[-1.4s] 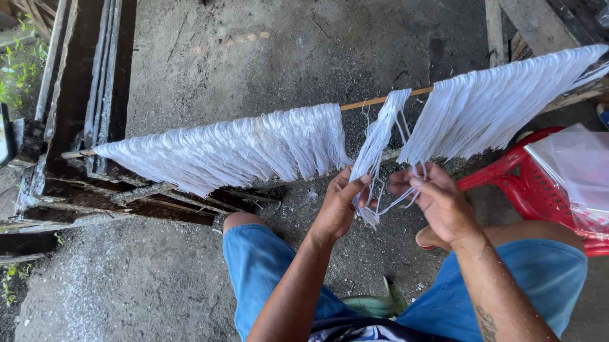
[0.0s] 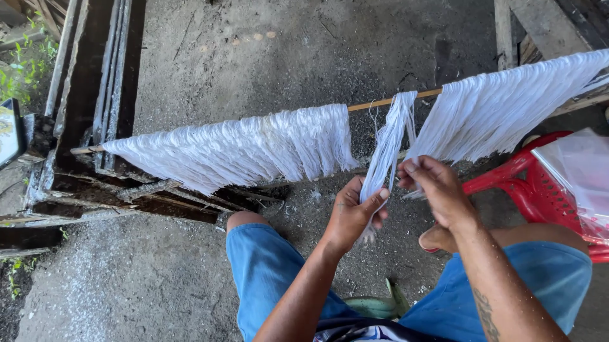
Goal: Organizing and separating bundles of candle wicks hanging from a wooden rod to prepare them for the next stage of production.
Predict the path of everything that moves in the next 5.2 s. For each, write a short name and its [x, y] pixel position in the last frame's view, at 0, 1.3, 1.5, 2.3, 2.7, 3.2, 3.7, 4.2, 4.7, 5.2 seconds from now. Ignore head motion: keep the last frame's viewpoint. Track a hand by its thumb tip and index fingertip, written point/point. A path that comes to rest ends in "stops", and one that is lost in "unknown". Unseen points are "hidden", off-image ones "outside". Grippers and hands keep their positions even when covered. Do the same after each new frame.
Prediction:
left hand: [388, 189]/[383, 190] [367, 181]/[370, 180] [393, 194]/[389, 190] [398, 182]/[395, 182] [393, 177]/[389, 180] [380, 179]/[387, 181] [376, 191]/[380, 188] [372, 186]/[375, 188] [372, 189]/[370, 193] [368, 187]/[370, 191]
right hand: [407, 162]/[402, 165] [406, 179]/[404, 185] [395, 187]/[393, 191] [397, 188]/[396, 187] [408, 179]/[410, 176] [404, 181]/[393, 181] [399, 168]/[391, 186] [396, 184]/[397, 186] [416, 180]/[409, 186] [395, 186]/[386, 182]

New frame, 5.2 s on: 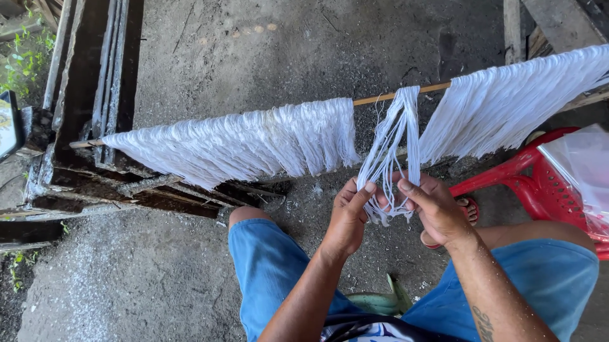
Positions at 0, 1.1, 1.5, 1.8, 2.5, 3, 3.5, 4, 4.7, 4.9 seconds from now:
bundle of white candle wicks: [397, 147] [393, 151] [394, 155] [393, 157] [404, 151] [405, 152] [408, 148] stops
left hand: [374, 183]/[376, 187] [378, 195]/[383, 209] [386, 204]/[383, 206] [379, 197]/[381, 201] [351, 182]/[357, 186] [399, 191]/[395, 191] [400, 191]/[394, 191] [385, 200]/[385, 199] [379, 190]/[380, 191] [365, 190]/[367, 193]
right hand: [401, 182]/[392, 178] [411, 173]/[423, 184] [383, 203]/[382, 217] [387, 210]/[379, 206] [405, 187]/[403, 186] [394, 196]/[396, 192] [405, 182]/[403, 180] [406, 188]/[399, 183] [400, 194]/[401, 194] [405, 188]/[404, 188]

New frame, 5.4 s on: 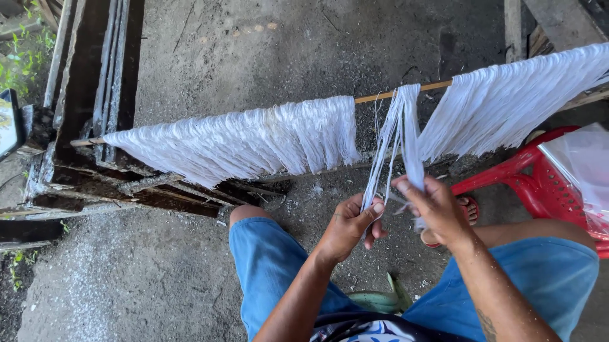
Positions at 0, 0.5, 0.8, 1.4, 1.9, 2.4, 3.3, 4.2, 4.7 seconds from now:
left hand: [382, 206]/[383, 208] [394, 182]/[392, 184] [390, 180]/[392, 186] [381, 196]/[391, 204] [382, 193]/[381, 194] [373, 194]/[368, 192] [382, 187]/[383, 190] [361, 209]/[365, 208] [360, 214]/[360, 216]
right hand: [400, 184]/[398, 187] [391, 190]/[391, 191] [406, 180]/[406, 179] [413, 183]/[409, 179] [388, 184]/[392, 185] [406, 182]/[402, 180] [404, 199]/[403, 198] [377, 202]/[372, 199] [405, 199]/[408, 199]

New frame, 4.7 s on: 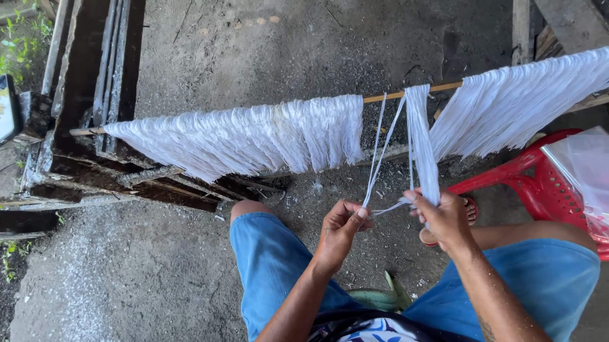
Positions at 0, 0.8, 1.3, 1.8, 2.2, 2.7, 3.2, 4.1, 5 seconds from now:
bundle of white candle wicks: [422, 154] [418, 153] [447, 141] hidden hidden hidden hidden hidden hidden
bundle of white candle wicks: hidden hidden hidden [354, 133] [379, 122] [379, 136] [403, 140] [402, 158] [396, 149]
left hand: [365, 210]/[364, 213] [371, 212]/[371, 216] [386, 225]/[387, 227] [353, 107]/[359, 88] [346, 107]/[353, 97] [350, 114]/[347, 99] [346, 116]/[349, 95] [400, 176]/[401, 172] [380, 182]/[378, 185]
right hand: [410, 197]/[412, 197] [409, 193]/[407, 193] [468, 183]/[459, 194] [389, 134]/[386, 119] [405, 103]/[406, 98] [399, 118]/[389, 125] [400, 168]/[391, 177] [403, 207]/[398, 209] [415, 176]/[405, 184]

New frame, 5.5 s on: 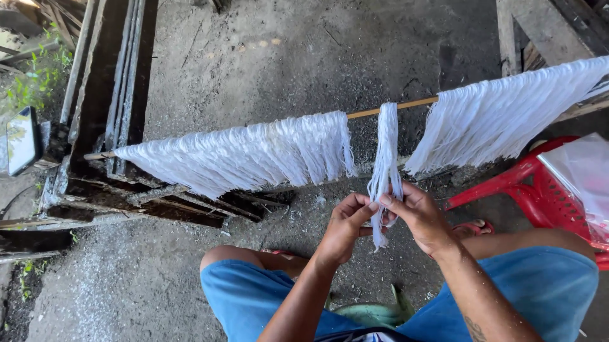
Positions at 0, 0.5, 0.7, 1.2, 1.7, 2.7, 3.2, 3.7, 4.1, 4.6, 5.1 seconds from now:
bundle of white candle wicks: [385, 169] [400, 155] [391, 168] [403, 166] [400, 173] [396, 172] [394, 173] [401, 168] [390, 173] [386, 172] [385, 166]
left hand: [381, 204]/[378, 208] [351, 199]/[351, 203] [371, 216]/[371, 213] [344, 200]/[340, 194] [390, 216]/[388, 220] [384, 239]/[380, 238] [388, 242]/[383, 238] [380, 251]/[374, 251] [368, 207]/[371, 212] [402, 210]/[398, 208] [387, 206]/[388, 206]
right hand: [380, 198]/[378, 195] [422, 188]/[421, 187] [390, 200]/[396, 215] [416, 215]/[411, 230] [398, 232]/[404, 231] [391, 227]/[390, 226] [387, 226]/[385, 222] [407, 215]/[401, 212] [386, 231]/[380, 234] [407, 240]/[403, 222] [409, 204]/[407, 199]

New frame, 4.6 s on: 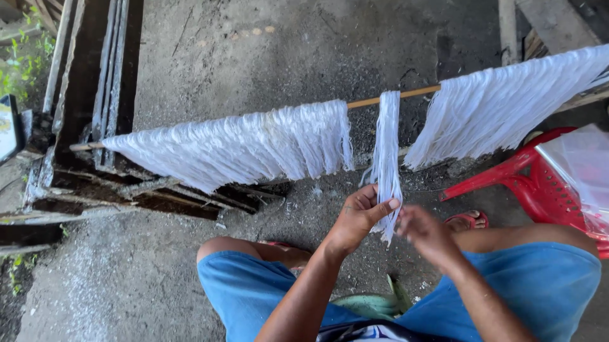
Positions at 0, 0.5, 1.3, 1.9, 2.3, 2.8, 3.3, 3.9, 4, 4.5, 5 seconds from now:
left hand: [403, 202]/[399, 200] [388, 198]/[388, 198] [381, 209]/[377, 211] [384, 208]/[381, 214] [390, 234]/[388, 234] [386, 191]/[381, 196] [385, 197]/[380, 196] [383, 197]/[378, 197] [376, 199]/[373, 199] [378, 212]/[378, 214] [375, 195]/[371, 198]
right hand: [406, 232]/[402, 214] [409, 196]/[406, 191] [424, 183]/[427, 180] [398, 193]/[396, 198] [401, 191]/[399, 184] [389, 187]/[389, 186] [383, 185]/[378, 182] [388, 188]/[383, 186] [396, 187]/[393, 185] [403, 183]/[403, 182] [383, 185]/[383, 188]

